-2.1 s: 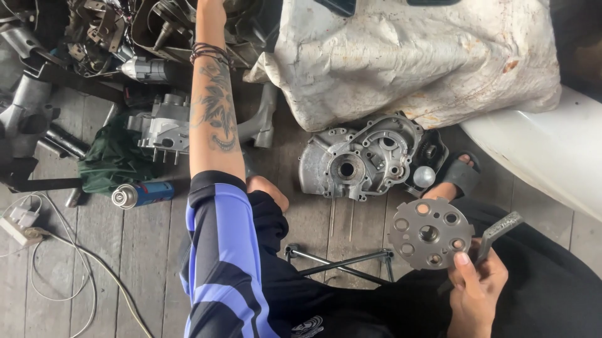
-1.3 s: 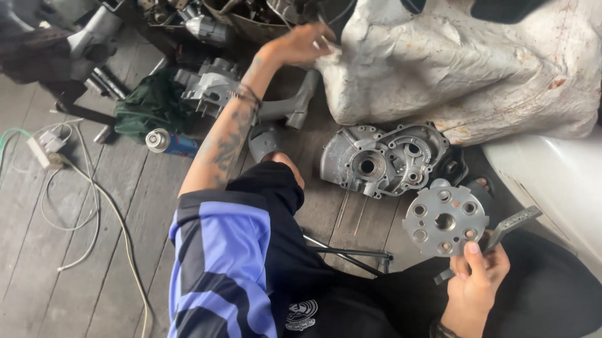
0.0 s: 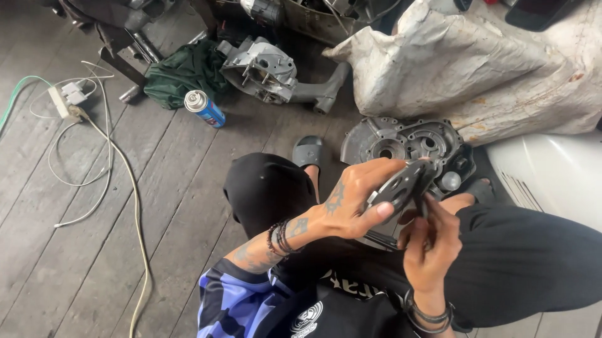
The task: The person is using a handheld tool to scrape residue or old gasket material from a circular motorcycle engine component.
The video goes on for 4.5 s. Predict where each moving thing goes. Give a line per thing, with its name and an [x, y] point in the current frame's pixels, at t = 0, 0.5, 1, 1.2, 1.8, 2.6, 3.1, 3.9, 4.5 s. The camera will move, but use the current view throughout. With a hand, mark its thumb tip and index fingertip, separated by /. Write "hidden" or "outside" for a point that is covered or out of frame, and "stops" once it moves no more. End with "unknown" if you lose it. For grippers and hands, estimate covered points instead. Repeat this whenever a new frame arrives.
round metal clutch plate with holes: [403, 188] [368, 181] [365, 180] [366, 185] [357, 174] [363, 172] [364, 175] [429, 181] [430, 180]
bent flat metal scraper: [420, 200] [377, 213] [373, 230] [382, 225] [372, 228] [377, 226] [376, 231] [420, 235] [420, 234]
left hand: [389, 204]/[414, 165] [362, 200]/[386, 155] [363, 202]/[383, 155] [362, 206]/[385, 155] [352, 197]/[375, 147] [352, 195]/[368, 152] [353, 195]/[375, 151] [416, 203]/[443, 151] [419, 201]/[445, 152]
right hand: [417, 220]/[420, 204] [379, 231]/[380, 215] [376, 243]/[381, 231] [384, 234]/[386, 222] [377, 236]/[381, 225] [379, 237]/[383, 227] [378, 241]/[382, 231] [414, 243]/[409, 252] [419, 244]/[425, 231]

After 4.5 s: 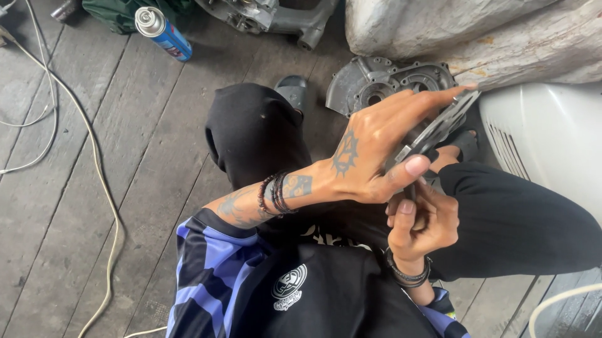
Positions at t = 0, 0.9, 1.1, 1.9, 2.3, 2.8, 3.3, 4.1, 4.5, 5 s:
round metal clutch plate with holes: [438, 130] [423, 125] [423, 126] [427, 130] [429, 137] [426, 128] [424, 128] [425, 127] [420, 119] [421, 119]
bent flat metal scraper: [410, 191] [395, 188] [391, 195] [393, 199] [402, 198] [392, 196] [389, 198] [390, 195] [383, 191] [392, 191]
left hand: [423, 156]/[460, 94] [406, 155]/[435, 97] [406, 157]/[435, 97] [422, 157]/[451, 94] [415, 167]/[453, 103] [416, 159]/[448, 93] [414, 159]/[443, 92] [413, 157]/[444, 91] [403, 145]/[427, 89] [407, 148]/[431, 87]
right hand: [408, 202]/[415, 188] [396, 202]/[402, 186] [392, 206]/[397, 195] [395, 209]/[400, 194] [401, 204]/[407, 193] [392, 208]/[397, 197] [390, 208]/[394, 199] [391, 207]/[395, 196] [388, 207]/[392, 201] [392, 206]/[396, 193]

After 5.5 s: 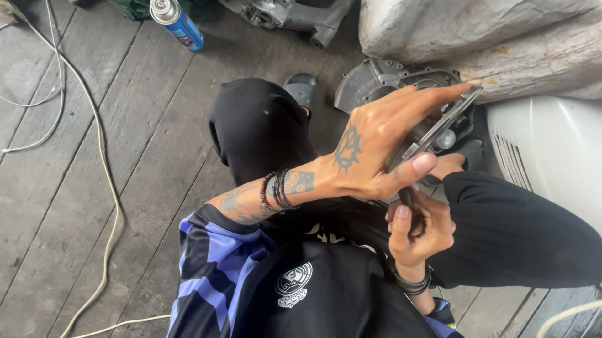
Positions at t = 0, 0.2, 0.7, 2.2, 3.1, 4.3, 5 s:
round metal clutch plate with holes: [444, 123] [441, 123] [436, 119] [436, 118] [438, 117] [441, 117] [435, 111]
bent flat metal scraper: [406, 195] [398, 201] [410, 186] [398, 191] [395, 193] [405, 173] [394, 178]
left hand: [429, 156]/[463, 91] [426, 153]/[462, 90] [421, 150]/[455, 86] [420, 150]/[457, 83] [416, 150]/[456, 83] [417, 151]/[457, 87] [417, 143]/[450, 84]
right hand: [405, 206]/[409, 194] [399, 210]/[405, 199] [407, 201]/[412, 189] [398, 202]/[404, 188] [397, 207]/[402, 195] [404, 193]/[408, 179] [397, 196]/[399, 185]

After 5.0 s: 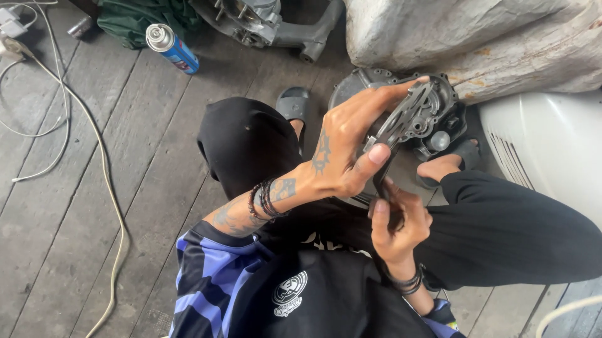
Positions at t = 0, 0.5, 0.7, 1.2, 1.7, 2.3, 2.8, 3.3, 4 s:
bent flat metal scraper: [380, 181] [384, 176] [381, 180] [373, 186] [377, 183] [392, 167] [379, 180] [389, 167] [392, 165]
right hand: [384, 198]/[386, 187] [386, 194]/[391, 180] [383, 198]/[388, 183] [377, 203]/[381, 189] [380, 199]/[383, 186] [391, 185]/[396, 170] [384, 197]/[389, 182] [390, 189]/[394, 174] [392, 188]/[395, 172]

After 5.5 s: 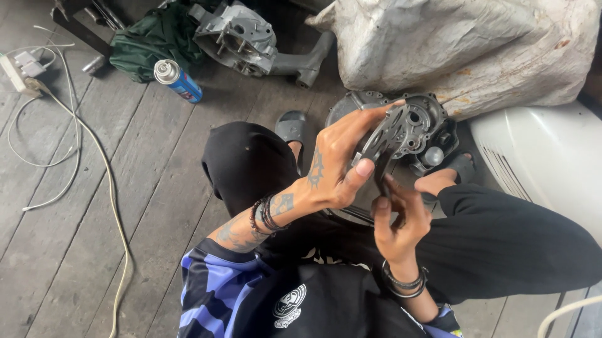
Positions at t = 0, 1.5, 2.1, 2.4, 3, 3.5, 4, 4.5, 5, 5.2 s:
bent flat metal scraper: [380, 177] [369, 182] [373, 179] [380, 169] [376, 172] [379, 166] [367, 182] [378, 168] [371, 171] [373, 172]
left hand: [367, 164]/[395, 110] [360, 152]/[391, 103] [359, 152]/[392, 101] [359, 155]/[387, 102] [361, 153]/[390, 99] [362, 154]/[390, 98] [359, 155]/[394, 96] [359, 146]/[395, 98] [357, 150]/[394, 105] [361, 149]/[392, 111]
right hand: [383, 198]/[387, 182] [375, 199]/[375, 185] [379, 196]/[378, 178] [385, 186]/[385, 168] [382, 189]/[383, 172] [386, 184]/[386, 164] [375, 198]/[376, 180] [383, 191]/[378, 178] [378, 195]/[375, 178] [375, 197]/[374, 180]

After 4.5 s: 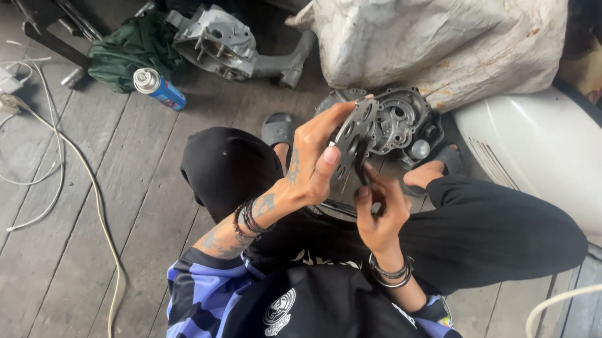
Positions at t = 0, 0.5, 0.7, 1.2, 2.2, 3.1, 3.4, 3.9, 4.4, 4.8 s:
bent flat metal scraper: [360, 168] [354, 171] [357, 172] [350, 182] [348, 184] [355, 177] [359, 170] [358, 173] [363, 169] [372, 154]
left hand: [333, 148]/[368, 99] [330, 152]/[367, 106] [335, 152]/[367, 112] [340, 148]/[375, 111] [336, 146]/[372, 111] [335, 144]/[372, 109] [337, 145]/[372, 106] [335, 144]/[368, 103] [339, 143]/[373, 104] [341, 141]/[366, 110]
right hand: [366, 191]/[362, 178] [361, 194]/[359, 178] [359, 197]/[358, 180] [357, 199]/[355, 181] [358, 202]/[355, 186] [360, 197]/[360, 179] [369, 193]/[363, 176] [368, 191]/[362, 177] [375, 182]/[370, 165] [375, 174]/[376, 157]

